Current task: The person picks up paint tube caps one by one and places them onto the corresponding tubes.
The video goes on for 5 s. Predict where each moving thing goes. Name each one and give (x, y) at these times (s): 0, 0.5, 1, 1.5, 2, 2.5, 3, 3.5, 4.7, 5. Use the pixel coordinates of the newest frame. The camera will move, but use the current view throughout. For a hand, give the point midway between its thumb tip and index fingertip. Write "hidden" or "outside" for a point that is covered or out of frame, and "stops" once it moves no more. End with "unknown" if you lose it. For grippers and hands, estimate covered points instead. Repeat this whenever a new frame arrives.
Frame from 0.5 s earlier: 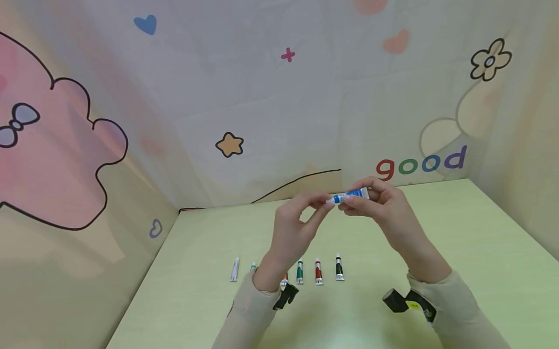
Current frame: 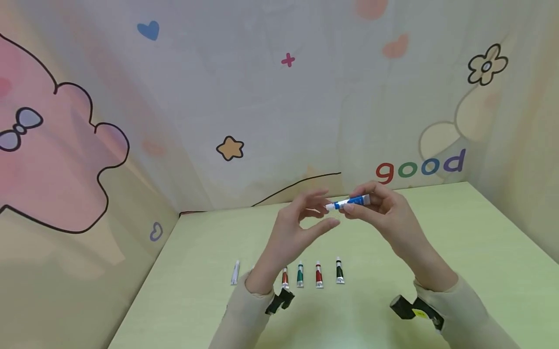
blue paint tube with white cap: (349, 203) (348, 211) (355, 214) (357, 218) (353, 226) (357, 227) (352, 229) (347, 229) (359, 238) (360, 244)
left hand: (332, 204) (332, 215) (337, 219) (336, 220) (331, 227) (337, 229) (335, 229) (334, 227) (354, 219) (356, 224)
right hand: (347, 203) (347, 212) (351, 213) (354, 216) (353, 231) (351, 227) (349, 226) (348, 228) (355, 236) (357, 245)

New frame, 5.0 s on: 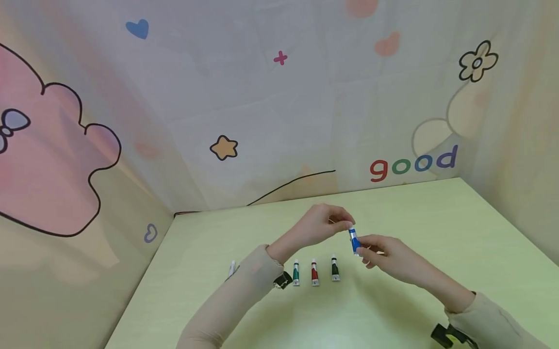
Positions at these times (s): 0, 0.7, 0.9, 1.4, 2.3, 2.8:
blue paint tube with white cap: (355, 241) (356, 253) (356, 257) (355, 262) (354, 267) (353, 267)
left hand: (351, 222) (352, 233) (352, 237) (350, 243) (349, 247) (347, 247)
right hand: (352, 243) (356, 253) (355, 257) (354, 261) stops

